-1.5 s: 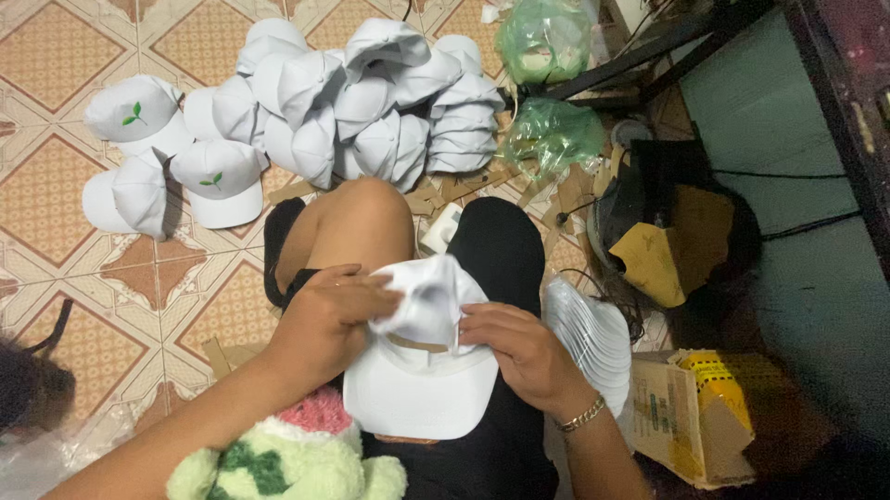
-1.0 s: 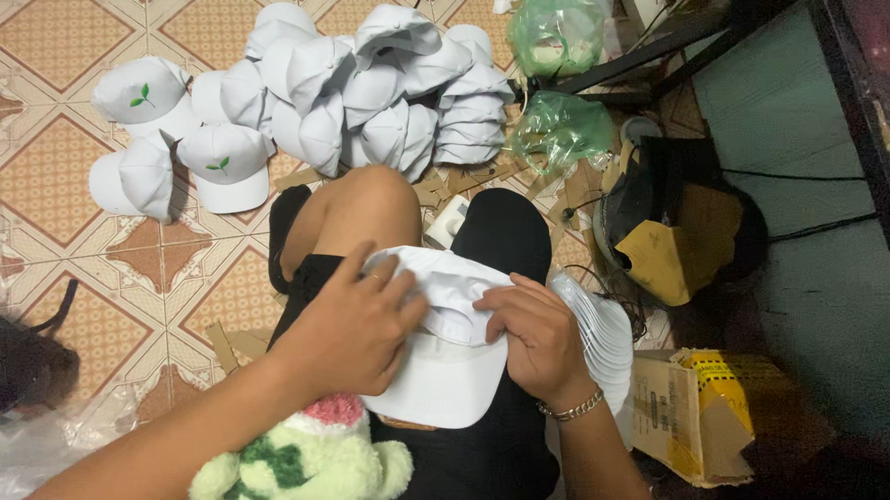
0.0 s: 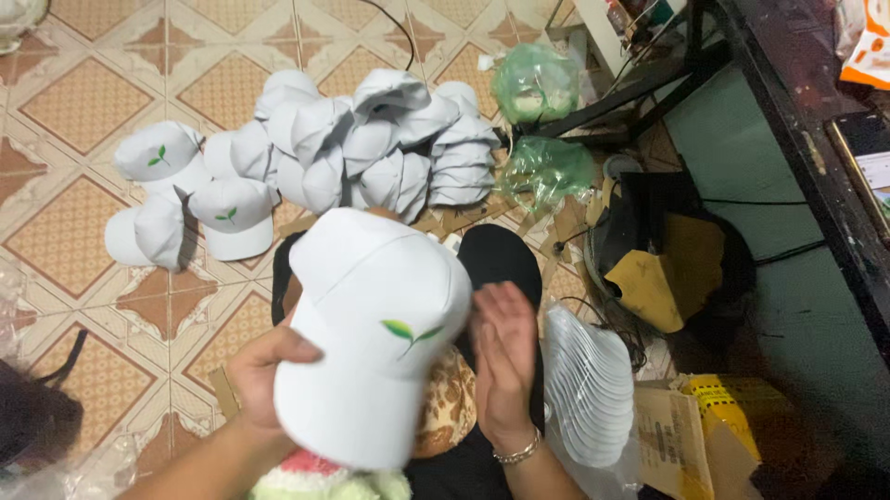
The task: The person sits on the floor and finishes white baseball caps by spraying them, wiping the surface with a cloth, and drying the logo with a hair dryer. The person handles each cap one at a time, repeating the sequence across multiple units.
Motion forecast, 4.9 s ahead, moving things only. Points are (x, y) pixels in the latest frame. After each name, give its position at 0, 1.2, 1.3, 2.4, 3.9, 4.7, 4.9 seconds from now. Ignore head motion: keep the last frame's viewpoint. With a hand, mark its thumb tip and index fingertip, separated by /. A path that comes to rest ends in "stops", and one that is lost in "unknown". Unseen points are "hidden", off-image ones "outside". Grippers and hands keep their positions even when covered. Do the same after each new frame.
white cap with green sprout logo: (370, 333) (324, 246) (324, 241) (326, 251) (334, 260) (345, 258) (338, 252)
silver spray can: hidden hidden hidden (522, 374) (468, 296) (434, 284) (415, 305)
left hand: (300, 352)/(353, 292) (276, 296)/(313, 227) (326, 294)/(326, 234) (334, 339)/(329, 257) (337, 358)/(349, 288) (393, 364)/(377, 306) (386, 360)/(377, 299)
right hand: (487, 326)/(503, 282) (530, 366)/(544, 344) (534, 361)/(553, 340) (524, 343)/(582, 279) (404, 282)/(430, 211) (396, 285)/(417, 222) (383, 309)/(399, 243)

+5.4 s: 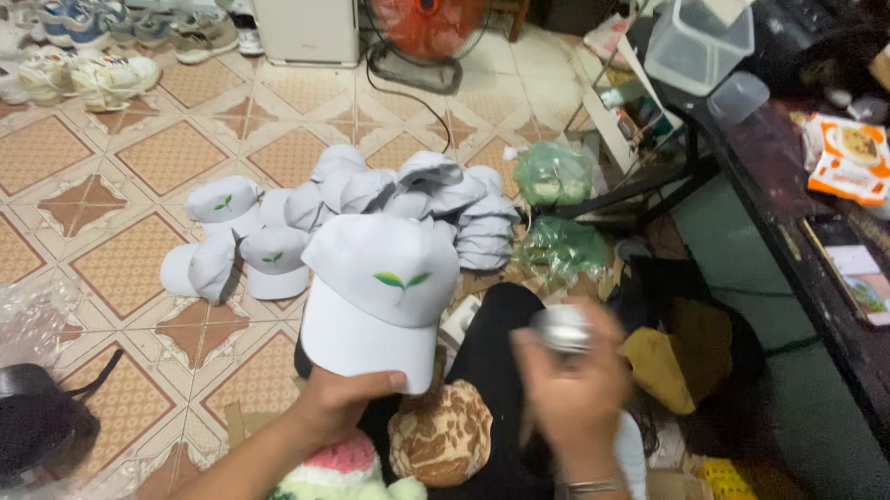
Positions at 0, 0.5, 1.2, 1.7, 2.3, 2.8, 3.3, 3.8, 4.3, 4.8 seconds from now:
white cap with green sprout logo: (378, 299) (359, 300) (434, 397) (468, 332) (289, 224) (322, 270) (322, 270) (322, 257) (218, 277) (192, 354)
white cap with green sprout logo: hidden hidden hidden (363, 340) (363, 340) (363, 340) (366, 340) (338, 334) stops
silver spray can: (556, 358) (558, 454) hidden hidden hidden hidden hidden hidden hidden hidden
left hand: (395, 382)/(401, 322) (331, 333)/(345, 286) (381, 371)/(415, 373) (339, 341)/(371, 332) (409, 395)/(413, 395) (406, 408)/(410, 413) (396, 387)/(392, 372) (425, 303)/(428, 287) (419, 299)/(424, 294) (415, 294)/(415, 280)
right hand: (518, 338)/(571, 300) (545, 440)/(572, 427) (598, 427)/(576, 400) (517, 324)/(502, 299) (319, 203)/(301, 199) (403, 319)/(404, 313) (384, 334)/(402, 317) (295, 286)/(281, 280) (255, 256)/(261, 264) (315, 329)/(315, 326)

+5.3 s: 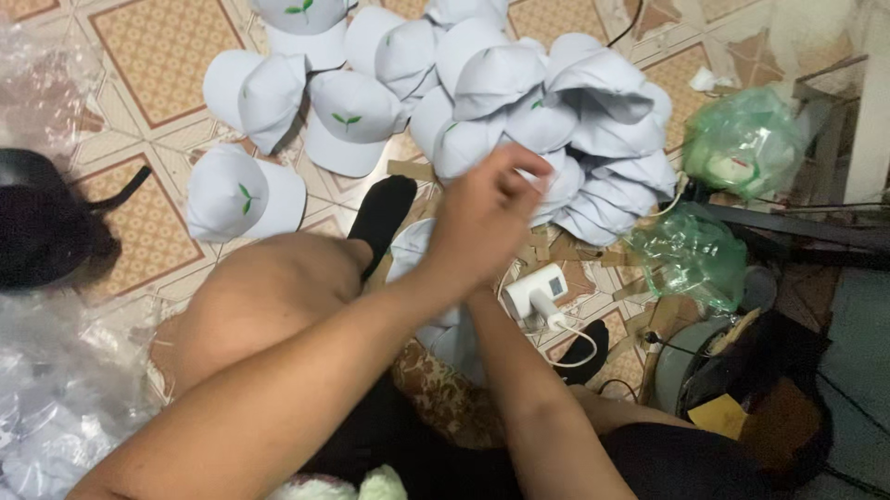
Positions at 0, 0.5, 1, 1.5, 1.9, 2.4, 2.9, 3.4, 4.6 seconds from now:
white cap with green sprout logo: (416, 264) (500, 288) (814, 385) (749, 386) (763, 370) outside hidden outside outside
watermelon plush toy: (334, 487) (334, 487) (334, 487) (334, 487) (334, 487) outside outside (510, 469) (516, 487)
left hand: (538, 193)/(541, 183) (524, 162)/(521, 140) (631, 284)/(630, 249) (604, 270)/(601, 226) (584, 242)/(589, 181) (599, 285)/(662, 272) outside outside outside
right hand: (451, 257)/(453, 249) (541, 262)/(537, 247) (814, 304)/(799, 261) (653, 328)/(632, 283) (730, 349)/(727, 319) outside outside outside outside

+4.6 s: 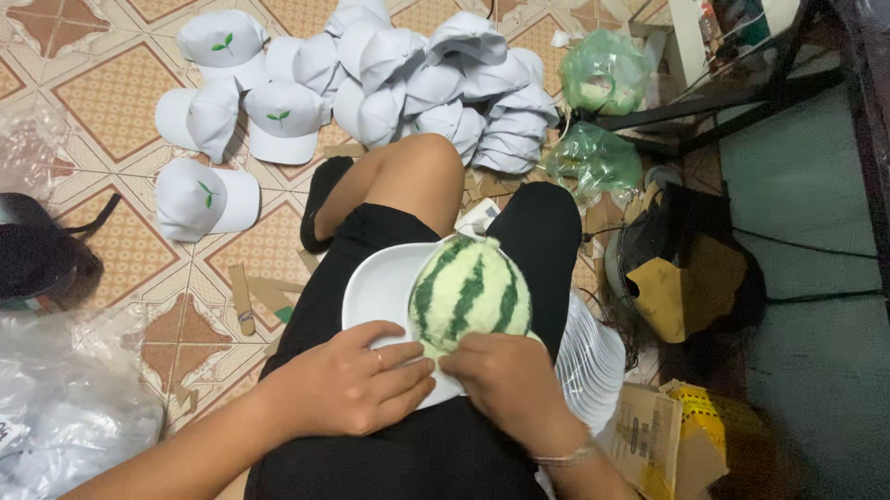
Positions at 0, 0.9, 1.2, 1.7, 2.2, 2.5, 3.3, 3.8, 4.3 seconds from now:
white cap with green sprout logo: (394, 306) (414, 262) (406, 259) (475, 255) (405, 303) (331, 105) (319, 84) (388, 117) (396, 344)
watermelon plush toy: (469, 296) (472, 305) (467, 290) (502, 301) (464, 313) (399, 92) (351, 75) (434, 90) (534, 308)
brown patterned cloth: (414, 293) (414, 293) (414, 293) (414, 293) (414, 293) (414, 293) (392, 314) (556, 274) (484, 369)
left hand: (407, 398)/(428, 380) (423, 393)/(435, 373) (429, 398)/(430, 385) (431, 378)/(432, 368) (396, 257)/(400, 255) (305, 86)/(300, 71) (298, 62)/(291, 60) (373, 100)/(369, 106) (407, 324)/(407, 321)
right hand: (458, 373)/(447, 365) (488, 375)/(514, 336) (465, 365)/(477, 349) (525, 323)/(546, 300) (492, 339)/(518, 265) (572, 229)/(579, 216) (394, 316)/(377, 296) (581, 294)/(580, 242) (509, 286)/(537, 256)

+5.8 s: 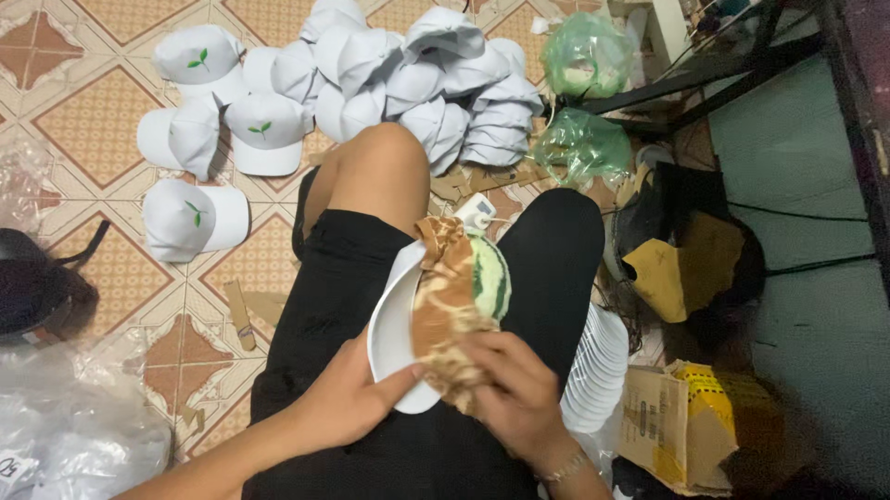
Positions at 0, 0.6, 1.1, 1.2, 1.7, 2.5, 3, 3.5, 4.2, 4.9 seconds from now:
white cap with green sprout logo: (403, 333) (374, 345) (385, 350) (386, 371) (404, 331) (451, 329) (466, 347) (436, 375) (440, 374) (459, 268)
watermelon plush toy: (487, 278) (478, 294) (492, 306) (492, 308) (485, 303) hidden hidden hidden hidden (498, 323)
brown patterned cloth: (448, 312) (428, 339) (419, 350) (419, 379) (452, 347) (445, 420) hidden hidden hidden (458, 320)
left hand: (421, 368)/(424, 315) (362, 373)/(370, 346) (406, 279)/(398, 279) (406, 293)/(397, 299) (407, 386)/(408, 349) (409, 430)/(458, 345) (412, 332)/(400, 227) (415, 303)/(444, 267) (419, 246)/(453, 263) (424, 303)/(431, 269)
right hand: (475, 375)/(459, 339) (404, 378)/(393, 339) (418, 318)/(423, 287) (417, 327)/(422, 317) (478, 418)/(482, 379) (472, 406)/(465, 372) (555, 324)/(560, 291) (516, 322)/(500, 281) (538, 294)/(481, 259) (575, 320)/(565, 293)

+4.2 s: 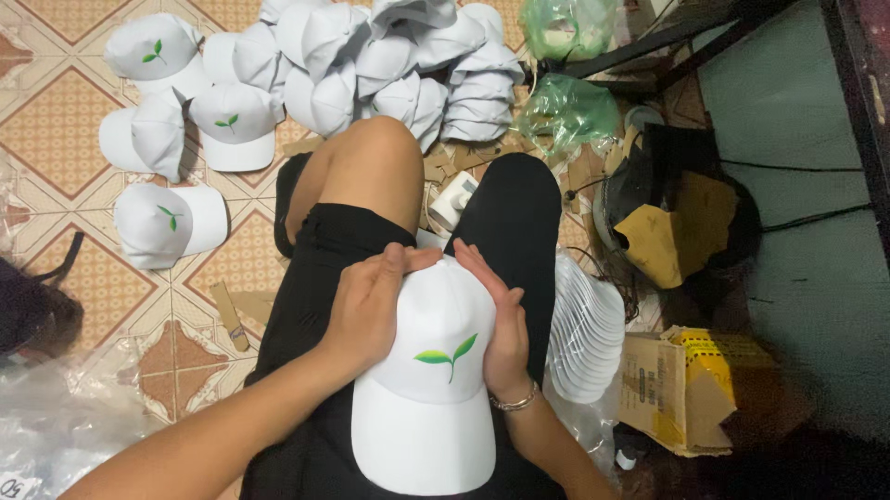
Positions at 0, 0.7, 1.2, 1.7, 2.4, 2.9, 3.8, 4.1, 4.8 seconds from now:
white cap with green sprout logo: (428, 372) (438, 263) (428, 273) (474, 359) (466, 342) (463, 318) (433, 289) (426, 370) (432, 176)
watermelon plush toy: hidden (483, 318) (478, 299) hidden hidden hidden hidden hidden hidden
brown patterned cloth: hidden (442, 318) (482, 285) hidden hidden hidden hidden hidden hidden
left hand: (396, 242)/(435, 256) (405, 303)/(409, 266) (412, 328)/(410, 277) (445, 342)/(407, 253) (420, 343)/(417, 251) (450, 339)/(434, 246) (428, 358)/(474, 290) (393, 412)/(424, 425) (375, 228)/(328, 175)
right hand: (524, 283)/(464, 249) (563, 309)/(552, 280) (420, 336)/(424, 327) (473, 388)/(474, 368) (462, 363)/(470, 327) (434, 346)/(446, 301) (430, 342)/(446, 315) (489, 395)/(524, 351) (549, 174)/(528, 142)

